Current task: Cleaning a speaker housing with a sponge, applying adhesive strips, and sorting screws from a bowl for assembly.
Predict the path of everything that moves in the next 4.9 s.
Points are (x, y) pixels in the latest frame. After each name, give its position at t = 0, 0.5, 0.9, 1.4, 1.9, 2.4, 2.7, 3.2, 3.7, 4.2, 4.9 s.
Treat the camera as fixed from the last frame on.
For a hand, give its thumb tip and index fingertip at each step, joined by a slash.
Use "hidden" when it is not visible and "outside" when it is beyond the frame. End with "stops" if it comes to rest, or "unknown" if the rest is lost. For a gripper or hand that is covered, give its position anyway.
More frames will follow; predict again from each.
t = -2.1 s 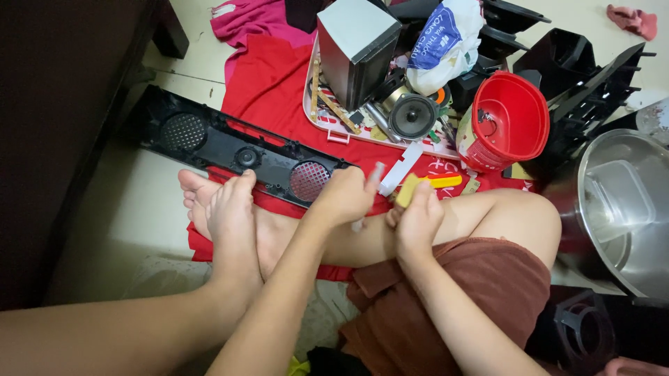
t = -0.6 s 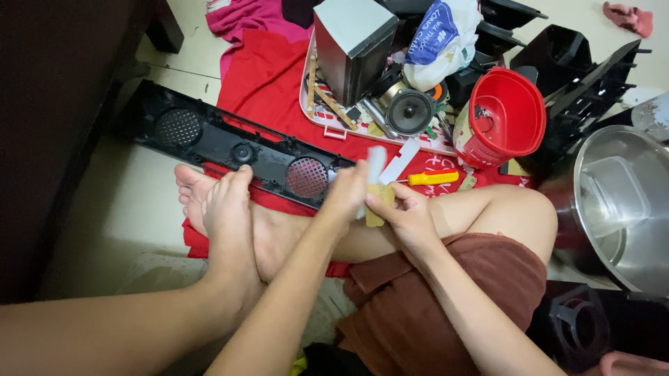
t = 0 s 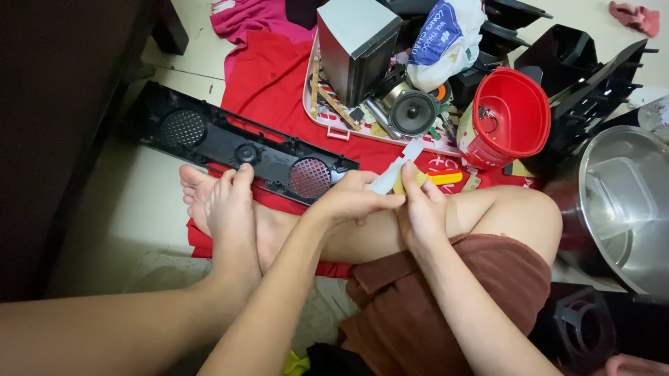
translucent white plastic strip: (380, 186) (387, 178) (290, 135) (243, 159) (235, 167) (235, 172) (238, 170) (237, 172) (227, 170) stops
small yellow sanding sponge: (405, 183) (391, 191) (381, 197) (380, 191) (382, 189) (379, 190) (378, 191) stops
left hand: (399, 202)/(390, 193) (409, 189)/(377, 193) (299, 145)/(287, 137) (233, 162)/(243, 165) (228, 174)/(242, 166) (230, 184)/(241, 176) (230, 180)/(241, 170) (229, 185)/(243, 178) (226, 183)/(227, 176) (233, 184)/(240, 178) (241, 170)/(227, 182)
right hand: (409, 159)/(402, 171) (385, 194)/(380, 223) (385, 179)/(383, 206) (385, 172)/(378, 194) (388, 170)/(383, 189) (388, 171)/(382, 181) (386, 171)/(382, 182) (384, 172)/(380, 183) stops

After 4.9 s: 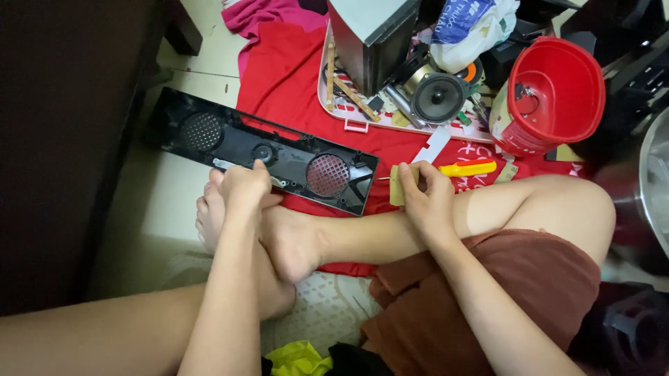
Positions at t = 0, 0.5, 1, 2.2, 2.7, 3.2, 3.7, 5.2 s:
translucent white plastic strip: (248, 173) (252, 171) (252, 170) (242, 193) stops
notched white plastic strip: (431, 149) (431, 149) (425, 159) (391, 172) (393, 164) (411, 179) (408, 166) (407, 164)
small yellow sanding sponge: (398, 185) (401, 186) (437, 169) (417, 179) (398, 213) (466, 149) (431, 170) (456, 142)
left hand: (262, 166)/(250, 178) (248, 166)/(230, 178) (249, 158)/(226, 178) (392, 145)/(406, 168) (375, 146)/(392, 171) (375, 130)/(422, 181) (377, 130)/(418, 169) (399, 146)/(413, 161)
right hand: (408, 164)/(402, 176) (410, 165)/(404, 178) (432, 167)/(437, 162) (378, 177)/(391, 165) (388, 216)/(372, 214) (468, 151)/(465, 172) (444, 175)/(441, 192) (464, 143)/(465, 171)

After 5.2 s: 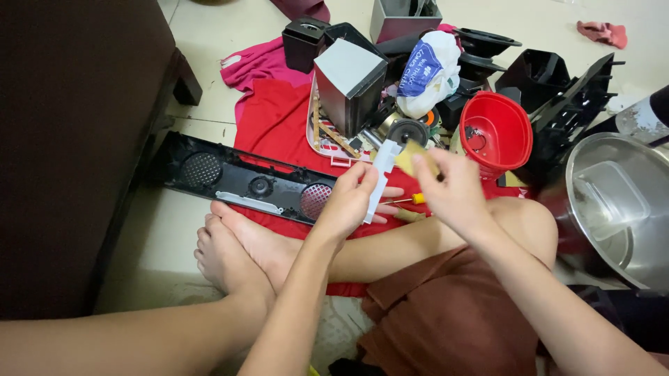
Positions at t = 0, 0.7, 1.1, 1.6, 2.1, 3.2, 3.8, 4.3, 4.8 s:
notched white plastic strip: (379, 181) (376, 180) (387, 185) (387, 179) (387, 183) (370, 192) (370, 196) (364, 205) (353, 210)
small yellow sanding sponge: (415, 160) (377, 213) (403, 182) (393, 193) (395, 186) (366, 219) (394, 192) (407, 179) (383, 202)
left hand: (372, 166)/(384, 178) (375, 166)/(385, 174) (383, 171)/(395, 182) (363, 162)/(387, 190) (364, 155)/(389, 200) (378, 172)/(378, 173) (365, 161)/(383, 188) (371, 170)/(379, 202) (347, 187)/(355, 207)
right hand: (421, 161)/(424, 182) (374, 218)/(387, 238) (401, 186)/(408, 208) (393, 200)/(409, 150) (389, 191)/(412, 151) (362, 232)/(370, 221) (392, 201)/(393, 189) (400, 185)/(409, 167) (378, 205)/(376, 189)

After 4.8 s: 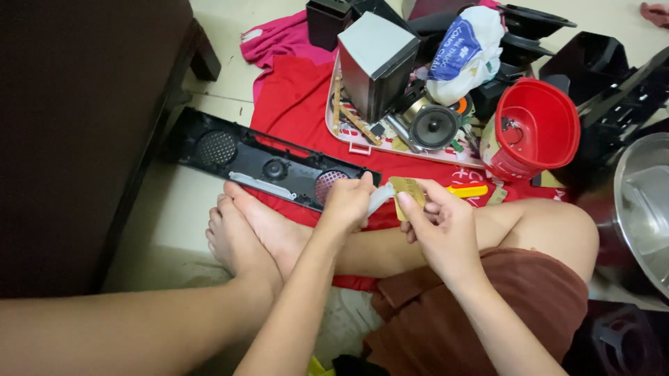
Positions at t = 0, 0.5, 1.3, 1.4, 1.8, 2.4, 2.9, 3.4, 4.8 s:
notched white plastic strip: (374, 201) (373, 231) (367, 228) (364, 232) (360, 227) (361, 229) (368, 231) (369, 233) (374, 235)
small yellow sanding sponge: (408, 196) (380, 193) (387, 194) (378, 209) (384, 199) (383, 206) (381, 261) (384, 235) (384, 232)
left hand: (370, 176)/(377, 197) (370, 201)/(384, 211) (368, 196)/(381, 209) (368, 193)/(381, 211) (358, 183)/(368, 230) (360, 185)/(380, 219) (381, 193)/(388, 217) (387, 187)/(390, 214) (384, 194)/(384, 216)
right hand: (403, 198)/(401, 181) (387, 192)/(391, 186) (392, 195)/(397, 191) (379, 209)/(385, 202) (387, 200)/(391, 195) (387, 206)/(392, 201) (381, 260)/(380, 248) (386, 237)/(389, 225) (390, 238)/(393, 226)

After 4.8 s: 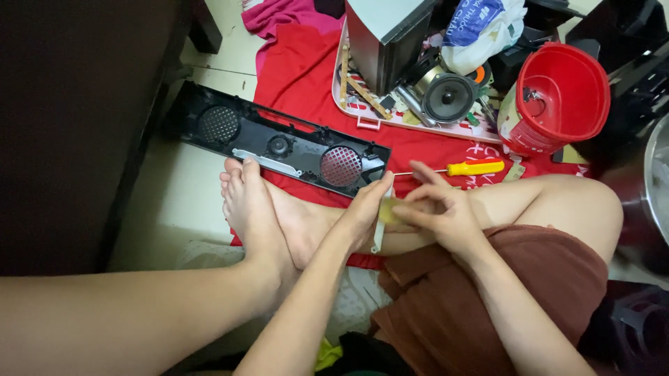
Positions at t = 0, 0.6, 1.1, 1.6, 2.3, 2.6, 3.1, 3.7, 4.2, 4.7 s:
small yellow sanding sponge: (393, 212) (404, 195) (399, 205) (398, 211) (391, 218) (403, 201) (416, 189) (400, 223) (405, 208) (417, 190)
left hand: (393, 171)/(394, 195) (402, 163)/(403, 192) (393, 166)/(391, 191) (395, 170)/(398, 188) (395, 171)/(400, 195) (387, 165)/(400, 182) (392, 174)/(413, 187) (383, 169)/(412, 180) (385, 173)/(407, 184) (382, 170)/(402, 191)
right hand: (399, 218)/(403, 205) (405, 198)/(415, 195) (398, 209)/(405, 205) (395, 214)/(402, 209) (389, 222)/(397, 216) (397, 205)/(406, 203) (414, 184)/(423, 186) (390, 226)/(398, 217) (403, 219)/(410, 211) (412, 197)/(423, 196)

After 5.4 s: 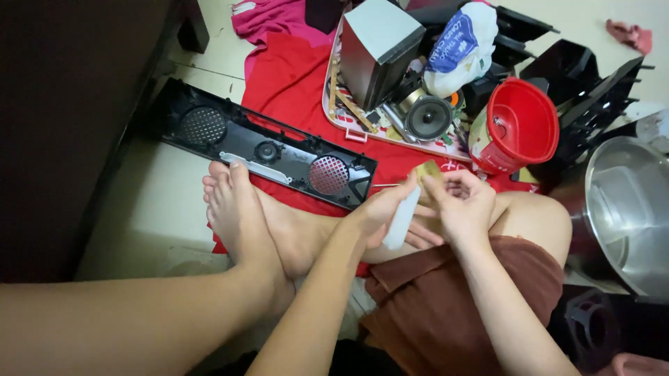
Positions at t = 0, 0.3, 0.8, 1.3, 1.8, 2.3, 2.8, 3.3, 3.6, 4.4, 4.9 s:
notched white plastic strip: (403, 213) (349, 155) (261, 118) (249, 135) (236, 112) (236, 111) (246, 122) (303, 120) stops
small yellow sanding sponge: (428, 174) (452, 174) (439, 175) stops
left hand: (420, 173)/(438, 194) (345, 120)/(379, 129) (272, 110)/(280, 112) (258, 127)/(286, 137) (263, 144)/(277, 149) (265, 145)/(280, 148) (228, 190)/(220, 164) (273, 119)/(253, 98) (304, 133)/(287, 118) (305, 111)/(287, 96) (302, 126)/(293, 118)
right hand: (423, 180)/(435, 180) (426, 157)/(430, 154) (293, 131)/(298, 126) (269, 133)/(268, 135) (278, 127)/(273, 121) (281, 135)/(279, 127) (272, 147)/(270, 112) (380, 173)/(374, 146) (428, 200)/(424, 181) (418, 199)/(414, 196) (416, 198)/(413, 197)

